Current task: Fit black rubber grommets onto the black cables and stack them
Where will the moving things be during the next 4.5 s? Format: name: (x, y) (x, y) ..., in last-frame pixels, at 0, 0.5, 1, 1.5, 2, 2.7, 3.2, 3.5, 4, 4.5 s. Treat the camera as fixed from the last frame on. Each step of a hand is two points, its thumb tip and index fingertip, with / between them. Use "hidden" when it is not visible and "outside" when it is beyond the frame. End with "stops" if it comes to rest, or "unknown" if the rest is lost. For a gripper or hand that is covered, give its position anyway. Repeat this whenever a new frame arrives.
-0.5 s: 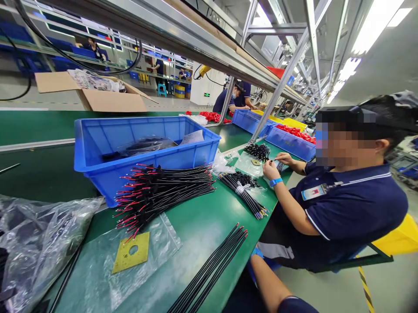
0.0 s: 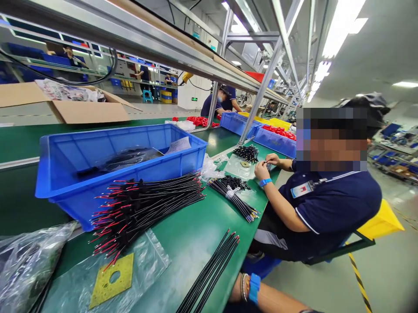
black cable with red tips: hidden (189, 299) (191, 291) (192, 285) (189, 278) (182, 261) (164, 302) (160, 294) (163, 305) outside

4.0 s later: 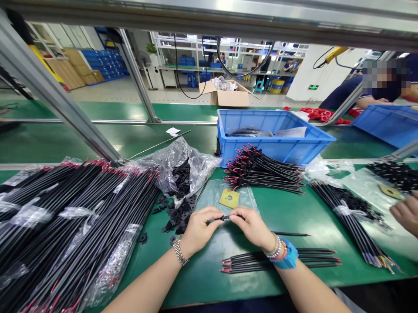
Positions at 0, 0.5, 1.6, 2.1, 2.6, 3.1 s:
black cable with red tips: (260, 229) (259, 231) (270, 185) (267, 191) stops
black rubber grommet: (222, 218) (224, 222) hidden (246, 192) stops
black cable with red tips: hidden hidden hidden hidden (277, 250) (268, 215)
left hand: (223, 221)/(226, 217) (227, 225)/(229, 224) (187, 195)/(192, 195) (198, 199)/(198, 202) (189, 204)/(189, 206) (189, 223)/(193, 222)
right hand: (230, 216)/(229, 222) (226, 222)/(231, 230) (253, 176)/(249, 176) (240, 215)/(236, 215) (241, 242)/(243, 249) (233, 197)/(225, 196)

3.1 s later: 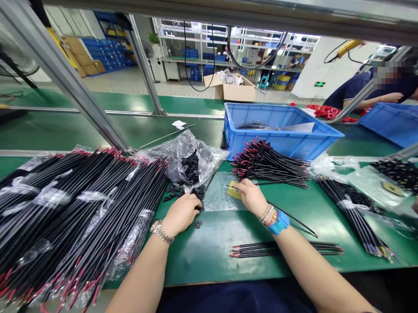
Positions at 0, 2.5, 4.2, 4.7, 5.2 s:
black cable with red tips: (274, 206) (261, 200) hidden hidden (257, 216)
right hand: (240, 189)/(232, 188) (227, 204)/(226, 198) unknown

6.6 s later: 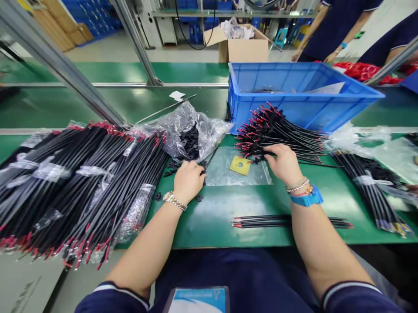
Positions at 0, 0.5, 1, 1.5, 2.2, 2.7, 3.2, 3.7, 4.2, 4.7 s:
black cable with red tips: hidden (288, 222) (275, 179) (271, 181) (269, 185) (264, 192) (265, 195) (262, 195) (293, 162) (295, 160)
black rubber grommet: hidden (199, 170) (203, 166) (206, 169) (217, 175) (222, 183) (226, 189) (227, 189) (260, 158) (260, 159)
left hand: (206, 176)/(205, 174) (203, 170)/(203, 169) (207, 170)/(207, 160) (211, 174)/(209, 164) (219, 179)/(216, 166) (221, 185)/(226, 182) (227, 192)/(231, 190) (227, 192)/(232, 190) (199, 175)/(200, 173) (195, 180)/(199, 179)
right hand: (266, 159)/(262, 155) (254, 219)/(253, 223) (242, 169)/(237, 169) (236, 170)/(232, 170) (237, 179)/(230, 178) (230, 184)/(229, 190) (228, 188)/(228, 194) (228, 191)/(228, 195) (270, 153)/(264, 153) (270, 151)/(265, 146)

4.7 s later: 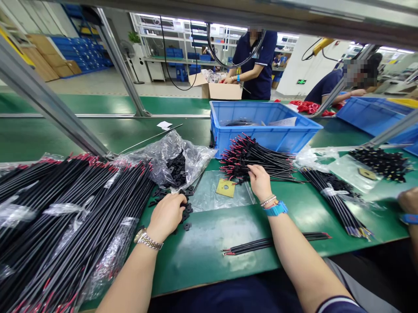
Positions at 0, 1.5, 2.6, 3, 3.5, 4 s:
black cable with red tips: hidden (273, 240) (263, 201) (255, 203) (244, 202) (246, 213)
black rubber grommet: hidden (188, 195) (194, 196) (198, 195) (205, 201) (213, 212)
left hand: (182, 206)/(186, 204) (192, 197)/(194, 193) (197, 199)/(198, 195) (201, 199)/(199, 194) (207, 204)/(205, 199) (212, 214)/(214, 213)
right hand: (251, 171)/(245, 167) (241, 238)/(242, 240) (225, 188)/(221, 189) (224, 193)/(218, 191) (220, 204)/(214, 202) (216, 212)/(216, 219)

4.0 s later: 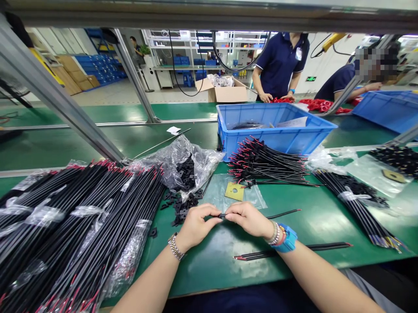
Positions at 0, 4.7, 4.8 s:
right hand: (225, 216)/(226, 223) (236, 196)/(229, 195) (236, 196)/(229, 196)

